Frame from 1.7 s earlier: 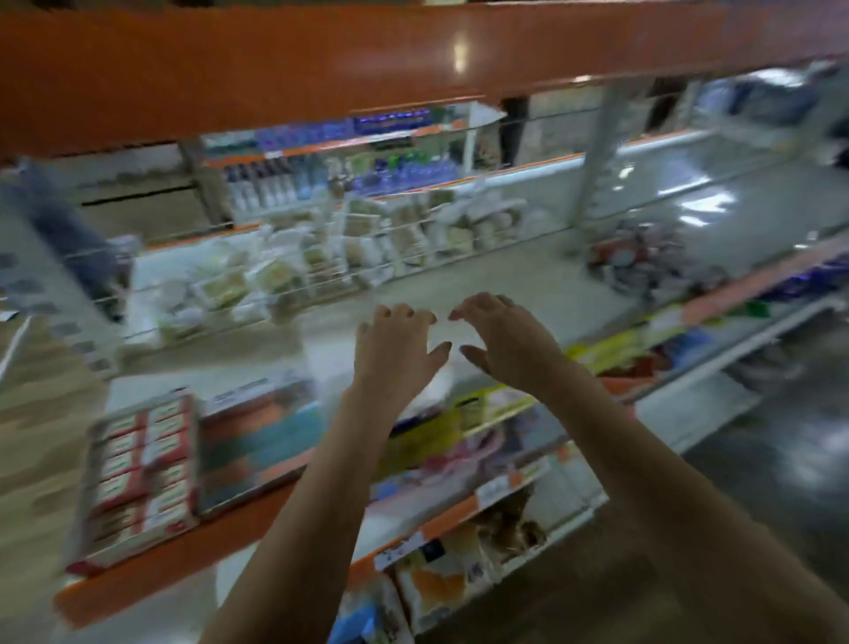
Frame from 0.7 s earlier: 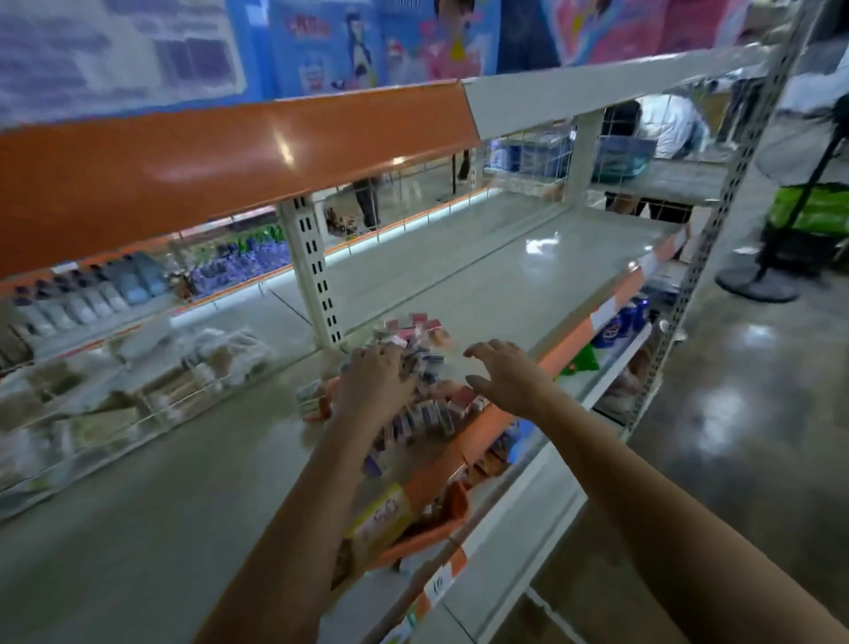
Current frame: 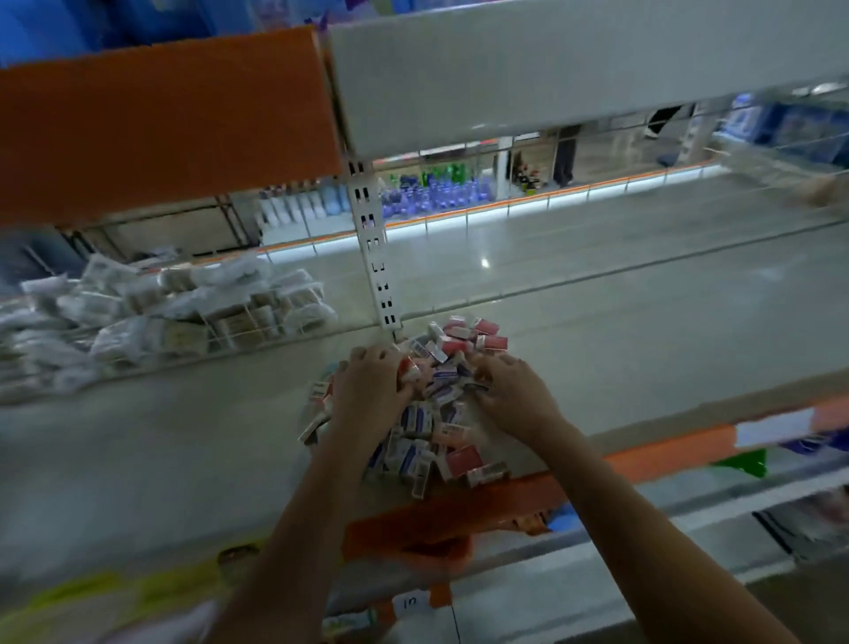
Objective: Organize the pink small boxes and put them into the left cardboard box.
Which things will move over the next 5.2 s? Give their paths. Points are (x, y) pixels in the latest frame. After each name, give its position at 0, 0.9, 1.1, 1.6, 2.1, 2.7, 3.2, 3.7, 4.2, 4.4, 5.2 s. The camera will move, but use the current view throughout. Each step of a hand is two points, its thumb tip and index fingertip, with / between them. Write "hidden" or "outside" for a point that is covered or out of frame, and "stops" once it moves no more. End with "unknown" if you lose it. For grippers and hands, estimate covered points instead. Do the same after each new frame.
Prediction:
red and white boxed eraser: hidden (249, 487) (65, 595) outside outside outside outside outside outside outside hidden
purple and white boxed eraser: hidden (293, 473) (103, 584) outside outside outside outside outside hidden hidden hidden
left hand: (414, 373)/(401, 350) (230, 513)/(222, 479) (53, 626)/(24, 598) outside outside outside outside outside outside outside outside
right hand: (471, 384)/(472, 361) (307, 471)/(295, 448) (161, 563)/(119, 553) outside outside outside outside outside outside outside outside

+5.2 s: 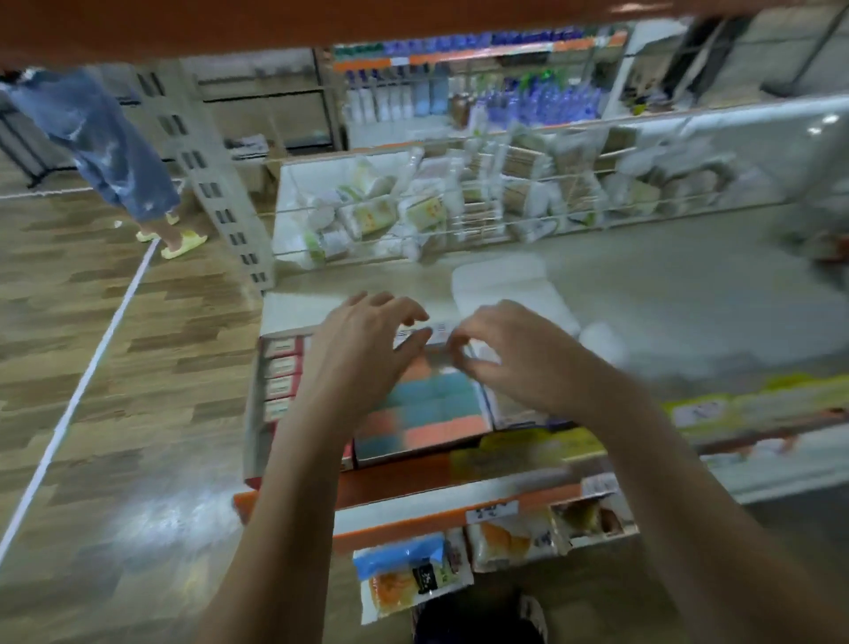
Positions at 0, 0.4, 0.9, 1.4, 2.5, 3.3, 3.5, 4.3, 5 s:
salmon pink eraser: hidden hidden hidden hidden outside outside outside (440, 432) (385, 368)
salmon pink eraser: hidden hidden hidden hidden outside outside outside (498, 372) (426, 361)
left hand: (429, 324)/(426, 311) (837, 315)/(811, 293) outside outside outside outside outside (444, 434)/(422, 422) (386, 367)/(387, 331)
right hand: (449, 356)/(443, 350) (833, 339)/(826, 309) outside outside outside outside outside (495, 397)/(488, 368) (415, 357)/(415, 344)

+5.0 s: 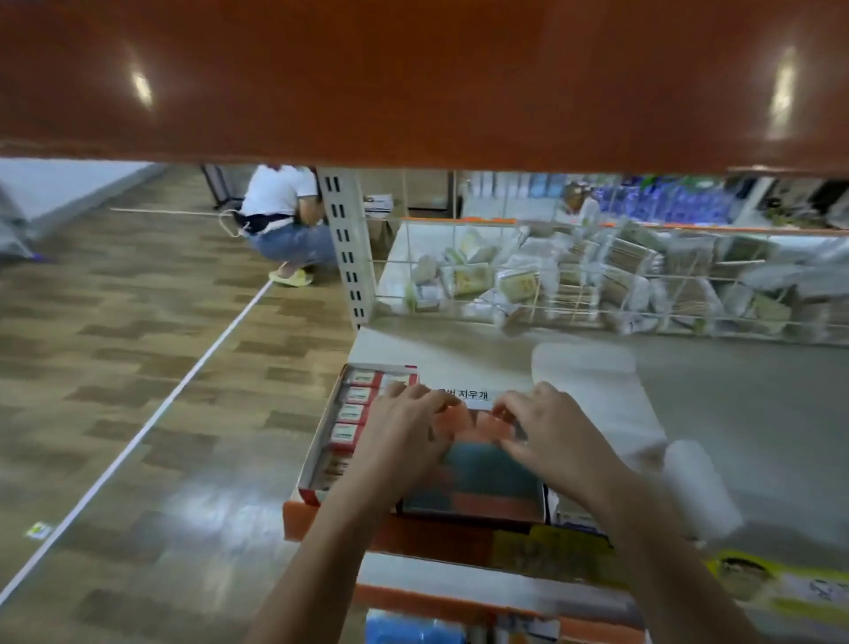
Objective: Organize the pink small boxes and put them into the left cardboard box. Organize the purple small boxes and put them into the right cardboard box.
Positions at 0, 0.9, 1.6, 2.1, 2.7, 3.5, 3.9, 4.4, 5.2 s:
salmon pink eraser: (452, 421) (452, 439) (508, 427) (520, 432) (513, 429) stops
left hand: (453, 421)/(462, 386) (455, 437)/(471, 405) (507, 421)/(514, 395) (510, 426)/(519, 410) outside outside outside outside outside
right hand: (483, 419)/(486, 407) (512, 421)/(507, 416) (539, 436)/(553, 416) (533, 442)/(537, 430) outside outside outside outside outside

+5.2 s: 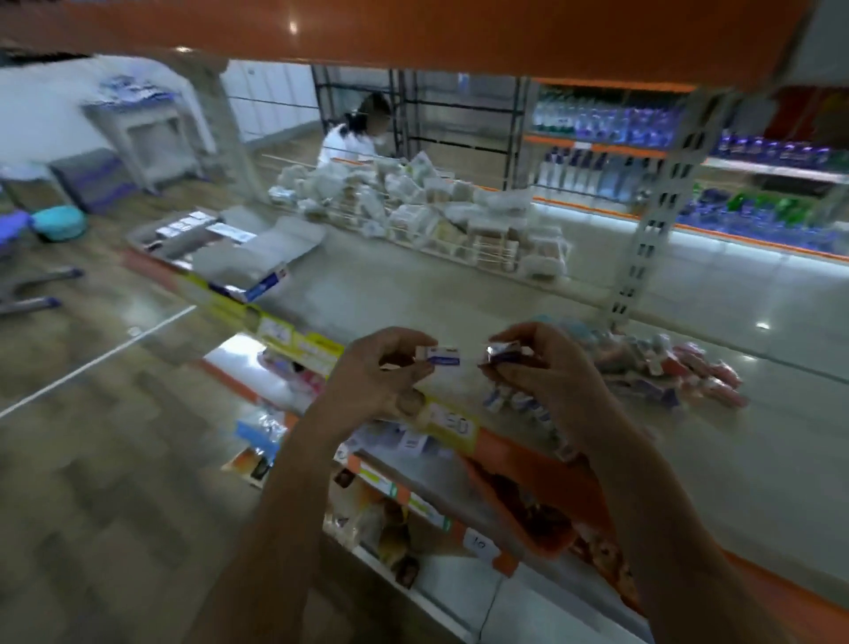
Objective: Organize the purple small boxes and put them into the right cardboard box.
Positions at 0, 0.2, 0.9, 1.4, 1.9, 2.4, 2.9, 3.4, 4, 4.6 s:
purple and white boxed eraser: (439, 356) (338, 343) (102, 288) (174, 225) (202, 222) (197, 223) (244, 273) (245, 289) hidden hidden
purple and white boxed eraser: (503, 352) (391, 334) (150, 282) (222, 237) (231, 275) (226, 281) hidden hidden hidden hidden
left hand: (431, 365)/(438, 347) (333, 354)/(335, 333) (104, 295)/(92, 277) (174, 233)/(169, 217) (201, 227)/(201, 214) (200, 229)/(193, 216) (247, 263)/(258, 263) (245, 277)/(254, 279) (301, 248)/(318, 248) (452, 424)/(485, 405)
right hand: (491, 365)/(493, 345) (387, 349)/(385, 331) (157, 292)/(145, 277) (227, 246)/(221, 231) (227, 277)/(230, 266) (232, 274)/(230, 272) (281, 258)/(295, 253) (284, 267)/(292, 267) (311, 274)/(331, 263) (469, 458)/(516, 443)

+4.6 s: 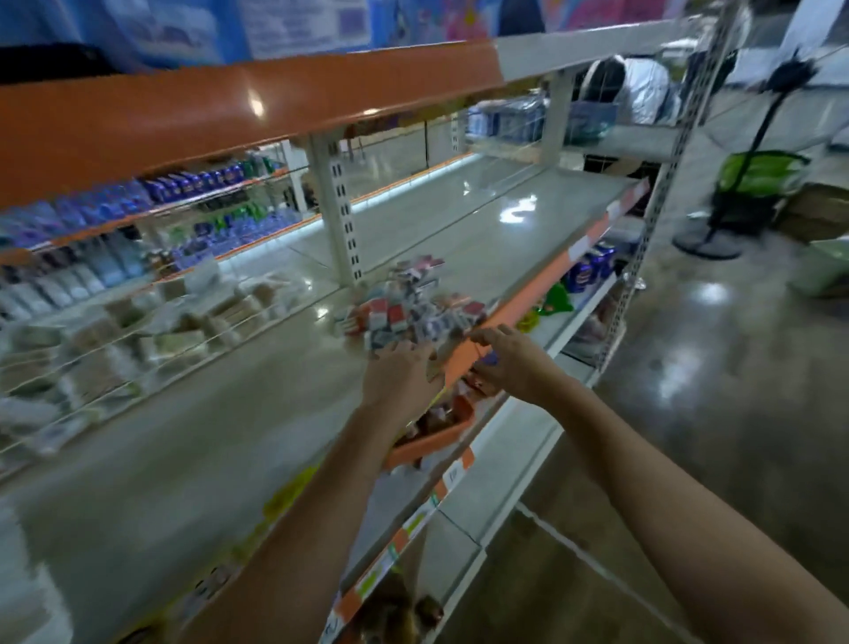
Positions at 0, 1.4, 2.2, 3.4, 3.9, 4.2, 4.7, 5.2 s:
purple and white boxed eraser: hidden (436, 283) outside outside outside outside stops
salmon pink eraser: hidden (462, 271) (235, 571) outside outside outside outside outside
left hand: (443, 370)/(430, 349) (429, 292)/(432, 281) outside outside outside/(41, 632) outside/(47, 638) outside/(43, 638) outside/(49, 624)
right hand: (474, 361)/(470, 332) (455, 270)/(449, 270) (224, 563)/(193, 577) outside (1, 570)/outside (3, 573)/outside (18, 576)/outside (32, 584)/outside

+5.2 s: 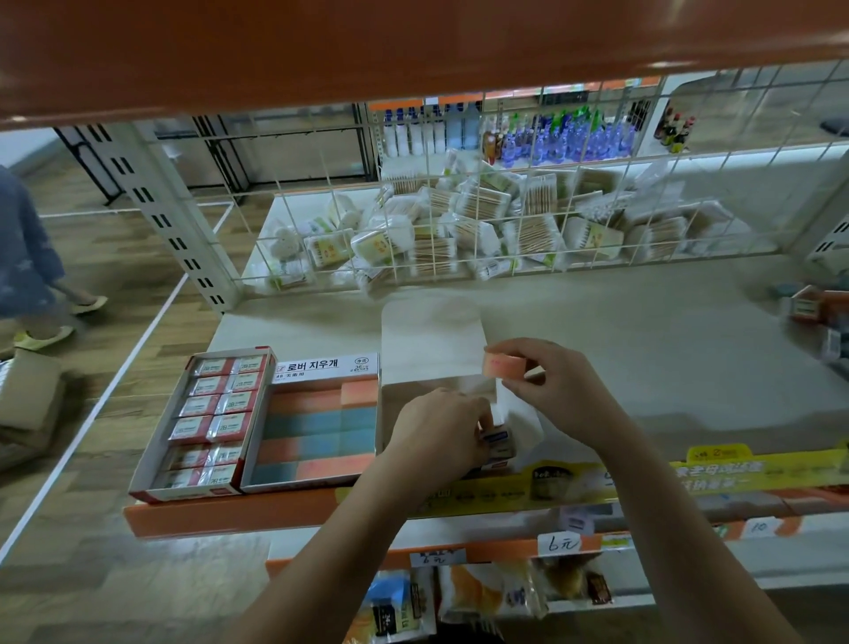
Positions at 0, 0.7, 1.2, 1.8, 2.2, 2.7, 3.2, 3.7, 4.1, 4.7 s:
salmon pink eraser: (504, 365) (504, 370) (501, 364) (385, 347) (292, 390) (307, 398) (346, 395) hidden hidden hidden
left hand: (493, 432)/(495, 410) (488, 427)/(493, 412) (470, 408)/(481, 408) (367, 387)/(374, 377) (305, 458)/(313, 442) (301, 461)/(309, 450) (335, 393)/(334, 395) (766, 403)/(751, 370) outside outside
right hand: (505, 379)/(484, 346) (505, 382)/(488, 354) (501, 376)/(483, 344) (382, 360)/(373, 323) (293, 399)/(289, 368) (304, 394)/(318, 383) (345, 371)/(347, 355) (791, 460)/(795, 411) outside outside

